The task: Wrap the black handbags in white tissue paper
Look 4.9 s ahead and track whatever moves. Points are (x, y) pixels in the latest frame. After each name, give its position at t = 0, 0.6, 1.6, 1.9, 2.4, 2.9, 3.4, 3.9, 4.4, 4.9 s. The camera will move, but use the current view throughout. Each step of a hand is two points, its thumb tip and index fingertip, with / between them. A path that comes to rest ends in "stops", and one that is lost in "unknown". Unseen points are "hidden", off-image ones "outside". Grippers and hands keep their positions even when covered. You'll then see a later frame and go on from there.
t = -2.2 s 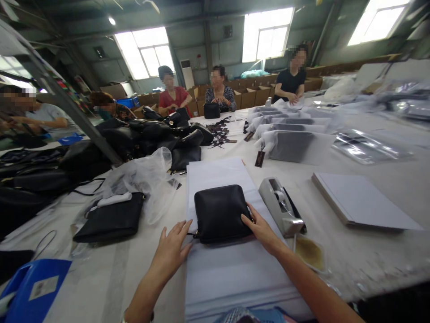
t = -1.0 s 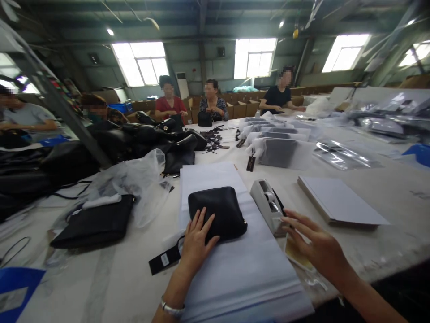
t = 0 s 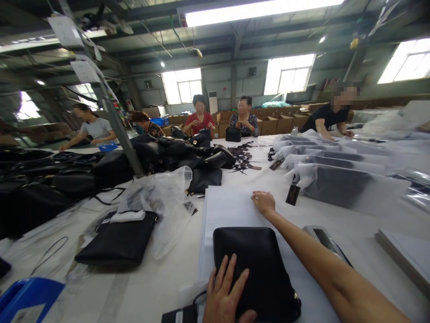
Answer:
black zippered handbag: (252, 271) (255, 280) (263, 281) (257, 279) (258, 286) (259, 289) (259, 289) (259, 289) (259, 289) (258, 282)
white tissue paper sheet: (245, 223) outside outside outside outside (275, 321) (265, 300) (267, 307) (268, 305) (265, 288)
left hand: (248, 311)/(247, 271) (228, 212)/(238, 193) outside/(258, 289) outside/(255, 299) outside/(256, 301) outside/(254, 310) (234, 303)/(240, 302) (240, 281)/(239, 271) (263, 314)/(264, 293) (266, 322)/(261, 287)
right hand: (254, 197)/(251, 199) (279, 244)/(272, 243) outside outside outside (285, 313)/(283, 306) (285, 300)/(277, 297) (274, 275)/(274, 271) (287, 268)/(282, 254) (366, 297)/(357, 295)

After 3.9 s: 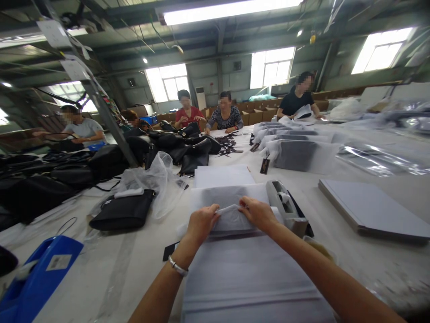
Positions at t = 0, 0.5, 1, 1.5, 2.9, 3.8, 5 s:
piece of clear tape: hidden hidden hidden (303, 223) (243, 204) stops
left hand: (218, 214)/(217, 209) (233, 229)/(234, 218) (235, 233)/(232, 216) (234, 233)/(233, 217) (232, 233)/(233, 216) (232, 233)/(232, 217) (225, 225)/(226, 209)
right hand: (241, 208)/(241, 206) (249, 202)/(246, 195) (294, 209)/(292, 212) (309, 225)/(306, 223) (244, 204)/(246, 200) (295, 208)/(294, 209) (298, 217)/(288, 217)

